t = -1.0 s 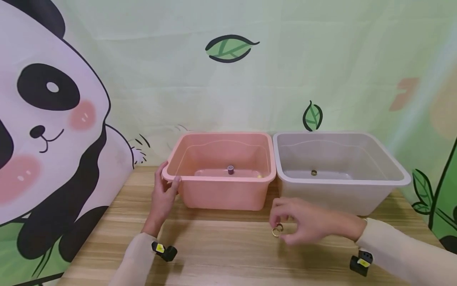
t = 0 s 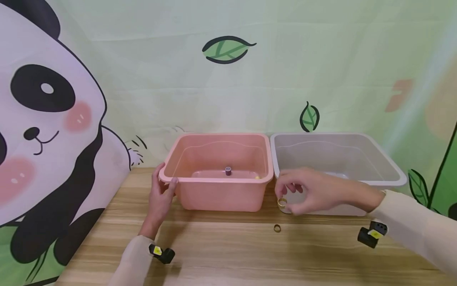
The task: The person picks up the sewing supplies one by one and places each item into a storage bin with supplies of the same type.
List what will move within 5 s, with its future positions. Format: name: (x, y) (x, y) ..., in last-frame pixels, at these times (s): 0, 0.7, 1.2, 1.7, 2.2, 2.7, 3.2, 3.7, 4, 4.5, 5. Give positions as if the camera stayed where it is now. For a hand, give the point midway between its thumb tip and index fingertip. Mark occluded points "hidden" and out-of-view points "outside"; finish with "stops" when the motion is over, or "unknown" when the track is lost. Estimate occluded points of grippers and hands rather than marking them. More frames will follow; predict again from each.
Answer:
gold thimble ring: (283, 203) (289, 176) (293, 159) (298, 147) (302, 139) (307, 135) (311, 134) (313, 135) (314, 135) (311, 177) (311, 177)
right hand: (276, 199) (282, 175) (287, 160) (293, 150) (295, 142) (298, 139) (301, 139) (302, 139) (304, 139) stops

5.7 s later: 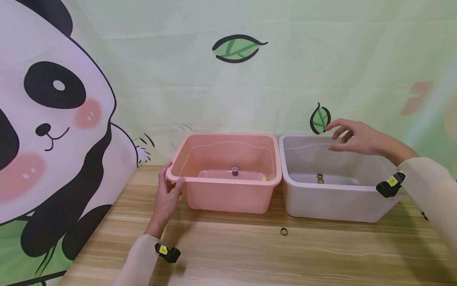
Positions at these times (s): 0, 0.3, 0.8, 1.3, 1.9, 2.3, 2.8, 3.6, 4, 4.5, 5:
right hand: (316, 139) (315, 145) (314, 153) (312, 162) (310, 178) (306, 189) (293, 210) (279, 224) (277, 226) stops

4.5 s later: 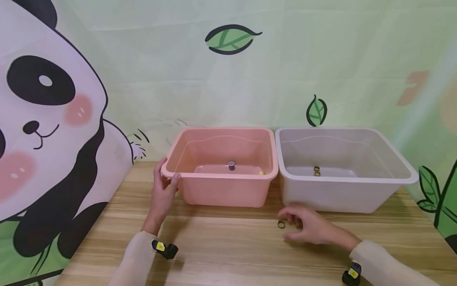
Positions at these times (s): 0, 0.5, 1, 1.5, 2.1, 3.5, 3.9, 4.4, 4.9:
dark brass thimble ring: (281, 225) (281, 225) (282, 227) (282, 227) (284, 228) (288, 226) (289, 226) (291, 225) (291, 221)
right hand: (273, 220) (273, 222) (275, 222) (275, 222) (277, 222) (280, 220) (281, 219) (283, 218) (284, 215)

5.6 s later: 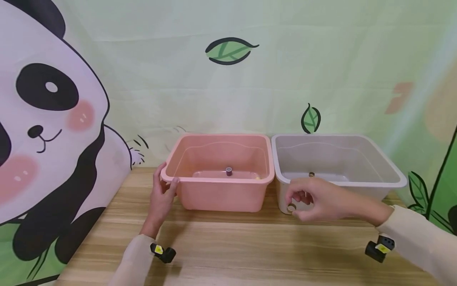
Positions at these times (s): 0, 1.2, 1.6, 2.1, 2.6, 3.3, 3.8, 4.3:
dark brass thimble ring: (291, 207) (308, 158) (311, 148) (313, 141) (317, 138) (319, 138) (317, 149) hidden
right hand: (284, 204) (299, 160) (302, 151) (302, 144) (306, 142) (308, 142) (307, 140) (306, 136)

